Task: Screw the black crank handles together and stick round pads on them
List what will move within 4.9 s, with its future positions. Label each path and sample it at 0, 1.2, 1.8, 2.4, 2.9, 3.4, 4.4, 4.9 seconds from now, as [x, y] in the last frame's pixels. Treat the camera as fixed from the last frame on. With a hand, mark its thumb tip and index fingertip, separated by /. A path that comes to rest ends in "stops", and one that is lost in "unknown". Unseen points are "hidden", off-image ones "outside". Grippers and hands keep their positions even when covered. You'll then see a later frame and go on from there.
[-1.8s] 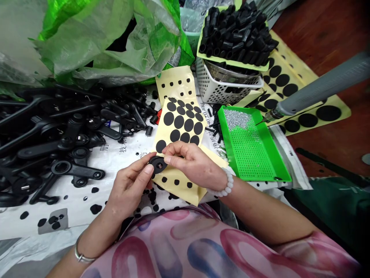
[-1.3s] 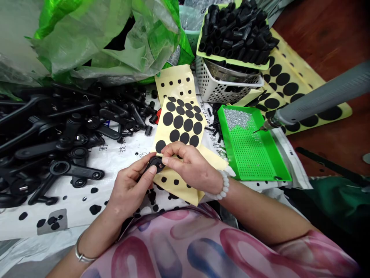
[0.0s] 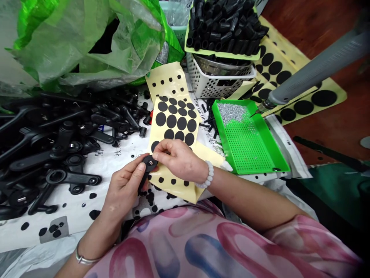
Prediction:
black crank handle: [146, 171] [143, 173] [130, 179] [157, 177] [156, 178] [131, 177] [82, 195] [57, 214]
black crank handle with open ring end: [73, 178] [73, 178] [73, 178] [73, 178] [73, 178] [73, 178] [111, 180] [149, 130]
round black adhesive pad: [150, 163] [147, 161] [136, 168] hidden hidden [131, 166] hidden hidden
round black adhesive pad: hidden hidden [186, 168] [186, 168] [186, 169] [160, 139] [103, 159] hidden
left hand: [146, 163]/[149, 154] [143, 163]/[145, 152] [134, 161]/[141, 159] [170, 155]/[174, 159] [167, 154]/[172, 159] [133, 166]/[145, 161] [103, 179]/[104, 170] [90, 194]/[86, 183]
right hand: [154, 154]/[155, 158] [152, 152]/[152, 155] [181, 154]/[177, 153] [187, 166]/[187, 166] [191, 168]/[188, 172] [179, 154]/[176, 145] [125, 192]/[125, 161] [164, 138]/[160, 111]

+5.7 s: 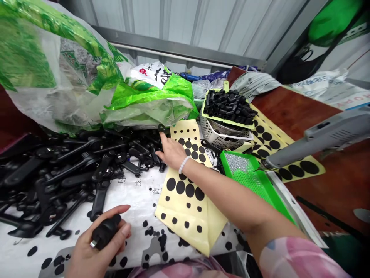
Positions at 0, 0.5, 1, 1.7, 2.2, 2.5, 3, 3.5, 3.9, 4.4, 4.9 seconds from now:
black crank handle: [106, 232] [116, 222] [131, 200] [146, 206] [156, 214] [157, 216] [158, 217] [157, 217] stops
black crank handle: [162, 133] [178, 136] [160, 176] [161, 209] [171, 219] [172, 221] [172, 223] [170, 223] stops
round black adhesive pad: hidden hidden [171, 189] [193, 180] [188, 205] [186, 205] [186, 207] [184, 207] [183, 207] [180, 205] [178, 205]
left hand: [131, 221]/[125, 209] [138, 215]/[134, 203] [149, 191]/[138, 173] [167, 205]/[158, 184] [177, 219]/[169, 193] [179, 216]/[170, 194] [180, 216]/[170, 195] [179, 216]/[171, 196] [178, 215]/[170, 196] [179, 211]/[170, 197] [175, 211]/[168, 198]
right hand: [157, 151]/[160, 135] [180, 137]/[183, 124] [174, 189]/[181, 166] [201, 181]/[202, 183] [191, 196]/[189, 197] [188, 197]/[185, 197] [188, 198]/[186, 198] [185, 200]/[184, 199] [185, 200]/[185, 201] [182, 199]/[184, 202] [181, 198]/[182, 202]

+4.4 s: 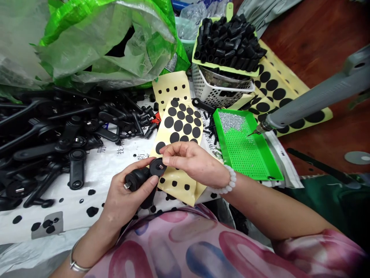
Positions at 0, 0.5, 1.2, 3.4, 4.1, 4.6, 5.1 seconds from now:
right hand: [163, 160]/[166, 163] [162, 160]/[164, 163] [162, 160]/[161, 162] [196, 154]/[193, 151] [190, 153]/[189, 156] [193, 154]/[191, 150] [196, 158]/[193, 163]

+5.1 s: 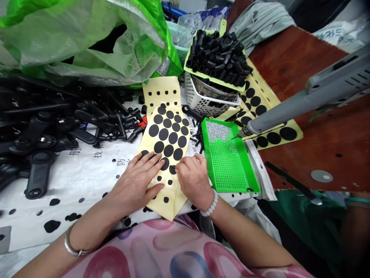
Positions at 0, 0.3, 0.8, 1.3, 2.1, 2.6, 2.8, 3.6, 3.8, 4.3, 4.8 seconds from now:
black crank handle: [39, 175] [39, 175] [37, 164] [126, 205] [130, 193] [134, 190] [134, 189] stops
round black adhesive pad: [173, 169] [175, 175] [171, 169] [165, 172] [151, 179] [144, 181] [144, 181] [147, 181] [148, 180] [146, 181] [144, 181]
left hand: [162, 182]/[165, 162] [162, 183]/[165, 162] [58, 169]/[40, 154] [120, 206]/[129, 201] [134, 186]/[140, 165] [139, 193]/[144, 167] [141, 191]/[144, 166] [144, 190]/[144, 166] stops
right hand: [179, 166]/[177, 171] [185, 178]/[183, 181] [183, 177]/[181, 175] [149, 196]/[160, 147] [162, 172]/[166, 175] [154, 177]/[157, 179] [153, 176]/[157, 179] [155, 176]/[157, 178] [156, 174]/[156, 176] [155, 175]/[160, 177] [153, 175]/[157, 178]

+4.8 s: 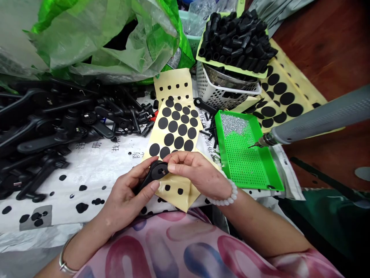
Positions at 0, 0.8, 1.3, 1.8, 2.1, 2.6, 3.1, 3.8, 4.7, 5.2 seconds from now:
black crank handle: [149, 177] [149, 174] [146, 178] [146, 182] [147, 182] [146, 181] [139, 181] [143, 177] [147, 177] [107, 166]
round black adhesive pad: [160, 171] [156, 168] [153, 169] [153, 168] [153, 170] [154, 170] [149, 173] [144, 177] [148, 176] [111, 162]
round black adhesive pad: [154, 150] [154, 150] [154, 150] [154, 150] [154, 150] [154, 150] [154, 150] [154, 150] [150, 141] [133, 120]
left hand: [160, 179]/[157, 158] [154, 175]/[154, 159] [152, 172]/[151, 159] [144, 164]/[152, 159] [146, 165]/[150, 159] [146, 165]/[150, 157] [148, 165]/[149, 163] [154, 176]/[146, 155] [153, 177]/[148, 154] [121, 164]/[120, 146]
right hand: [168, 166]/[171, 170] [167, 164]/[167, 168] [161, 163]/[172, 143] [162, 156]/[162, 161] [157, 157]/[159, 163] [161, 171]/[157, 164] [147, 183]/[149, 163] [159, 148]/[158, 150] [158, 148]/[157, 147] [118, 115]/[109, 90]

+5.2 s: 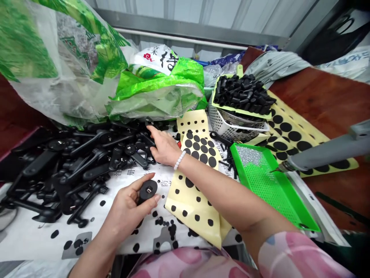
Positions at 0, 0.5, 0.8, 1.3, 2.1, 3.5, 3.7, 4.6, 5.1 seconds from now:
black crank handle: [146, 193] [130, 192] [144, 193] [148, 194] [155, 200] [156, 197] stops
black crank handle: [149, 140] [164, 154] [158, 183] [165, 196] [172, 207] [171, 207] [172, 209] stops
round black adhesive pad: [173, 155] [161, 138] [149, 191] [183, 173] [177, 190] stops
left hand: [160, 192]/[153, 174] [144, 174]/[141, 167] [158, 178]/[155, 168] [165, 190]/[159, 175] [172, 202]/[169, 183] [174, 199]/[170, 186] [173, 202]/[171, 187] [175, 202]/[174, 187] [175, 195]/[170, 187]
right hand: [152, 147]/[148, 128] [168, 156]/[160, 146] [167, 200]/[156, 196] [189, 173]/[190, 174] [180, 184]/[179, 185] [182, 189]/[185, 193] [181, 187]/[186, 189] stops

